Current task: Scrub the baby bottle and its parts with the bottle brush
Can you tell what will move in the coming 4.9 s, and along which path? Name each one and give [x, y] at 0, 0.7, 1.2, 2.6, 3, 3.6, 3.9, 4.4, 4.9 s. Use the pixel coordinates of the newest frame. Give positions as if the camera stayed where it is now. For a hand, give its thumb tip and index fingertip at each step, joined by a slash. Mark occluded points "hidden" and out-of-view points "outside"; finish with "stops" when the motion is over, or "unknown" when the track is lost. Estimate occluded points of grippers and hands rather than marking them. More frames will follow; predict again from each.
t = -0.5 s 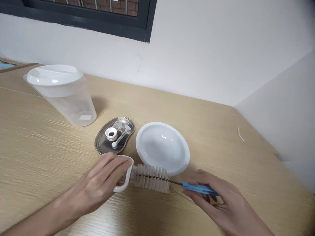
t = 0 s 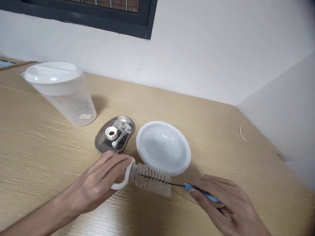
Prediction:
clear baby bottle with white handles: [121, 177] [118, 173] [116, 178] [116, 186] [114, 188] [112, 183] [112, 183] [111, 179] [108, 175]
bottle brush with blue handle: [175, 185] [178, 183] [178, 188] [178, 192] [179, 193] [174, 184] [173, 185] [169, 179] [166, 175]
left hand: [114, 173]/[131, 160] [124, 176]/[134, 162] [125, 185]/[132, 164] [127, 202]/[132, 172] [122, 198]/[131, 176] [119, 186]/[128, 168] [118, 187]/[128, 170] [118, 182]/[127, 165] [114, 178]/[123, 161]
right hand: [194, 189]/[192, 188] [199, 185]/[197, 191] [199, 191]/[195, 193] [194, 184]/[206, 211] [194, 192]/[190, 194] [202, 191]/[197, 179] [202, 182]/[204, 195] [203, 186]/[198, 178] [199, 185]/[198, 173]

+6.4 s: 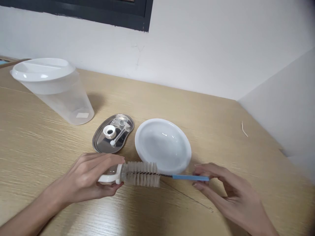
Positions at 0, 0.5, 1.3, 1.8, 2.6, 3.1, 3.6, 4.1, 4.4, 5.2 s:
clear baby bottle with white handles: [109, 175] [106, 178] [106, 176] [107, 177] [107, 178] [108, 178] [107, 177] [107, 174] [105, 172] [103, 172]
left hand: [116, 176]/[124, 162] [114, 180]/[123, 163] [113, 179]/[123, 161] [114, 180]/[123, 162] [115, 178]/[123, 161] [116, 180]/[125, 165] [113, 186]/[122, 167] [113, 187]/[121, 166] stops
right hand: [196, 181]/[196, 170] [202, 179]/[198, 171] [200, 180]/[200, 170] [198, 179]/[196, 170] [197, 177]/[194, 167] [199, 177]/[196, 171] [207, 185]/[210, 177] [209, 178]/[207, 191] [208, 186]/[203, 173] [203, 181]/[198, 174]

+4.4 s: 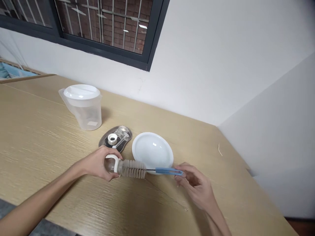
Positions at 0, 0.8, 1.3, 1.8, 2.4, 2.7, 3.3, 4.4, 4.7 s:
right hand: [176, 175]/[175, 168] [175, 174]/[173, 171] [174, 176]/[173, 168] [174, 174]/[173, 169] [173, 174]/[170, 170] [174, 176]/[171, 170] [171, 176]/[171, 166] stops

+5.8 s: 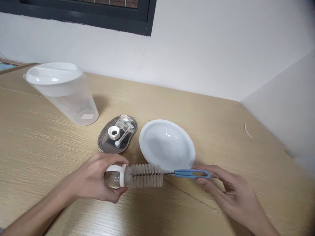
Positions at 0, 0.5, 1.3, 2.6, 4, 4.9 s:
right hand: [199, 178]/[193, 169] [199, 178]/[193, 168] [205, 179]/[201, 170] [199, 181]/[196, 173] [200, 175]/[192, 169] [201, 177]/[195, 169]

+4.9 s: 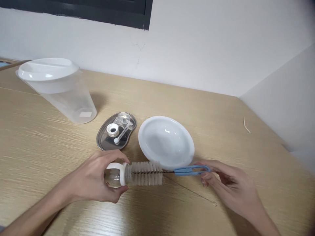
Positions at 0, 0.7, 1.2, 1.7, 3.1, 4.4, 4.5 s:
clear baby bottle with white handles: [112, 176] [112, 187] [112, 187] [113, 185] [113, 180] [111, 179] [114, 184]
bottle brush with blue handle: [168, 172] [172, 172] [172, 172] [173, 172] [172, 173] [171, 178] [174, 183]
left hand: [120, 185]/[127, 163] [124, 168]/[132, 164] [126, 173]/[134, 165] [123, 170]/[131, 164] [127, 192]/[128, 172] [122, 191]/[126, 173] [123, 195]/[128, 176]
right hand: [201, 172]/[194, 164] [203, 167]/[196, 161] [203, 167]/[195, 161] [204, 167]/[196, 161] [204, 171]/[197, 161] [207, 174]/[204, 179] [212, 168]/[215, 193]

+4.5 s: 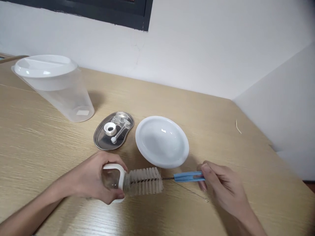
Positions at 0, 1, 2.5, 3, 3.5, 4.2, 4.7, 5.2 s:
clear baby bottle with white handles: [110, 180] [105, 176] [105, 180] [105, 180] [106, 180] [104, 183] stops
bottle brush with blue handle: [168, 179] [164, 172] [165, 182] [165, 181] [165, 180] [167, 175] stops
left hand: [118, 191]/[124, 173] [117, 181]/[121, 167] [112, 187]/[122, 171] unknown
right hand: [203, 165]/[205, 188] [199, 171]/[197, 164] [225, 160]/[225, 182] [225, 153]/[220, 159] [221, 163]/[220, 185] [199, 178]/[203, 166] [200, 176]/[201, 169] [198, 176]/[200, 169]

